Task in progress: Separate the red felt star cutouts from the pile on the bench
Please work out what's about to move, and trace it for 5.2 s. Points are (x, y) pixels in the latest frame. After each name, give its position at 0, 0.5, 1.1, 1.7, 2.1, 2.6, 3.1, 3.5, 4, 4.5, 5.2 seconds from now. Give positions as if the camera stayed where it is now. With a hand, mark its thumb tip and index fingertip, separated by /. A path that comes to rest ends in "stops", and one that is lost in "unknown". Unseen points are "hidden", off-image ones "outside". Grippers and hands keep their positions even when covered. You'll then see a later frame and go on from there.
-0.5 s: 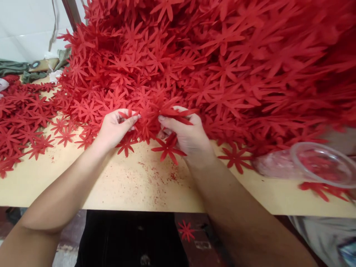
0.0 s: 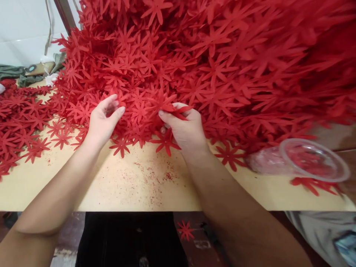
stack of red felt stars: (163, 107) (152, 109) (164, 102) (163, 105) (180, 92) (164, 105) (167, 102) (174, 101) (189, 94) (167, 104) (175, 100)
left hand: (128, 106)/(122, 98) (155, 114)/(151, 113) (143, 107)/(134, 120) (159, 94)/(145, 118) (138, 81)/(131, 87) (168, 102)/(160, 107) (165, 99)/(146, 110) (163, 101)/(148, 110) (145, 100)/(134, 107) (163, 101)/(140, 110) (147, 91)/(138, 80)
right hand: (156, 112)/(164, 113) (149, 114)/(153, 115) (160, 106)/(166, 110) (158, 112)/(163, 109) (174, 100)/(179, 101) (160, 107)/(165, 106) (166, 99)/(168, 106) (171, 97)/(177, 105) (185, 88)/(194, 103) (161, 107)/(170, 106) (170, 101)/(176, 100)

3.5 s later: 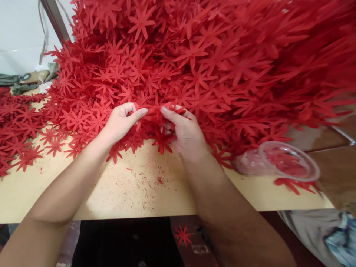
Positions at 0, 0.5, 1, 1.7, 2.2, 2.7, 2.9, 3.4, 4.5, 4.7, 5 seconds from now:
stack of red felt stars: (160, 110) (173, 103) (153, 112) (161, 109) (152, 111) (157, 112) (158, 110) (163, 107) (155, 110) (172, 102) (159, 107)
left hand: (150, 110)/(137, 118) (135, 108)/(125, 115) (150, 110)/(130, 118) (135, 100)/(127, 90) (151, 111)/(146, 111) (141, 104)/(135, 100) (140, 102)/(137, 97) (132, 99)/(130, 101) (153, 104)/(134, 118) (137, 95)/(127, 103) (149, 102)/(144, 101)
right hand: (158, 106)/(164, 113) (169, 98)/(178, 111) (148, 116)/(156, 114) (157, 110)/(163, 108) (147, 113)/(155, 114) (152, 111)/(159, 114) (153, 110)/(161, 113) (159, 107)/(164, 112) (152, 110)/(158, 117) (165, 100)/(168, 111) (155, 107)/(161, 115)

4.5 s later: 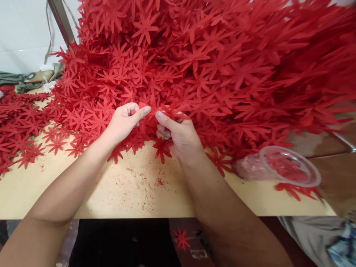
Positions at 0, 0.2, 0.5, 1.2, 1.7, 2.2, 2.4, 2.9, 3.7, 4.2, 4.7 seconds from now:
stack of red felt stars: (157, 111) (174, 104) (161, 109) (156, 112) (162, 110) (159, 112) (157, 111) (155, 121) (181, 115) (159, 112) (174, 104)
dark red felt star: (162, 148) (162, 148) (162, 148) (162, 148) (162, 148) (162, 148) (162, 148) (162, 148) (163, 136) hidden hidden
left hand: (155, 106)/(136, 118) (139, 96)/(130, 104) (151, 103)/(147, 103) (159, 108)/(142, 119) (150, 103)/(138, 115) (153, 109)/(151, 98) (147, 111)/(150, 108) (155, 109)/(152, 115) (164, 131)/(165, 127) (158, 113)/(148, 121) (158, 115)/(153, 120)
right hand: (154, 111)/(160, 118) (168, 102)/(170, 113) (157, 108)/(163, 116) (153, 115)/(157, 117) (160, 109)/(166, 113) (154, 112)/(160, 114) (153, 109)/(156, 115) (142, 125)/(150, 128) (181, 105)/(179, 101) (159, 108)/(161, 112) (174, 100)/(180, 110)

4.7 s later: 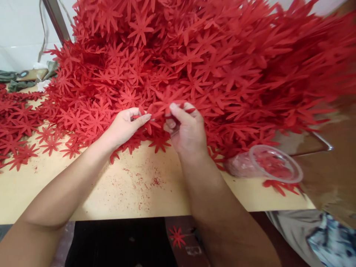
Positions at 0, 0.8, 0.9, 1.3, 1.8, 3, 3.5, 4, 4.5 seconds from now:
stack of red felt stars: (169, 105) (153, 115) (153, 115) (178, 106) (151, 112) (156, 117) (155, 116) (154, 116) (161, 113)
left hand: (154, 115)/(148, 121) (153, 111)/(140, 121) (154, 112)/(143, 122) (151, 115)/(145, 120) (149, 112)/(141, 122) (154, 122)/(157, 110) (154, 118)/(155, 106) (135, 99)/(133, 103) (144, 106)/(135, 107)
right hand: (169, 101)/(175, 111) (149, 115)/(149, 116) (149, 116)/(152, 116) (168, 105)/(172, 101) (150, 113)/(150, 112) (149, 117)/(149, 116) (147, 114)/(151, 127) (148, 117)/(147, 118) (156, 107)/(155, 111)

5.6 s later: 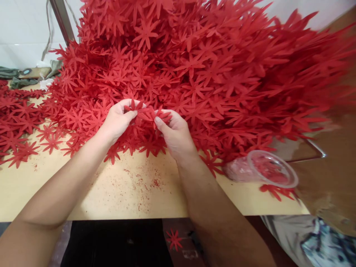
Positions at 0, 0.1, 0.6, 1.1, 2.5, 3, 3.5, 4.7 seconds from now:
left hand: (138, 112)/(143, 106) (137, 113)/(143, 106) (143, 108)/(141, 110) (152, 112)/(148, 113) (147, 109)/(146, 109) (162, 115)/(156, 113) (154, 116)/(151, 112) (153, 116)/(147, 118)
right hand: (152, 114)/(156, 118) (152, 115)/(156, 118) (157, 109)/(164, 128) (157, 110)/(161, 127) (151, 115)/(153, 118) (158, 109)/(161, 122) (153, 116)/(156, 119) (154, 116)/(154, 122)

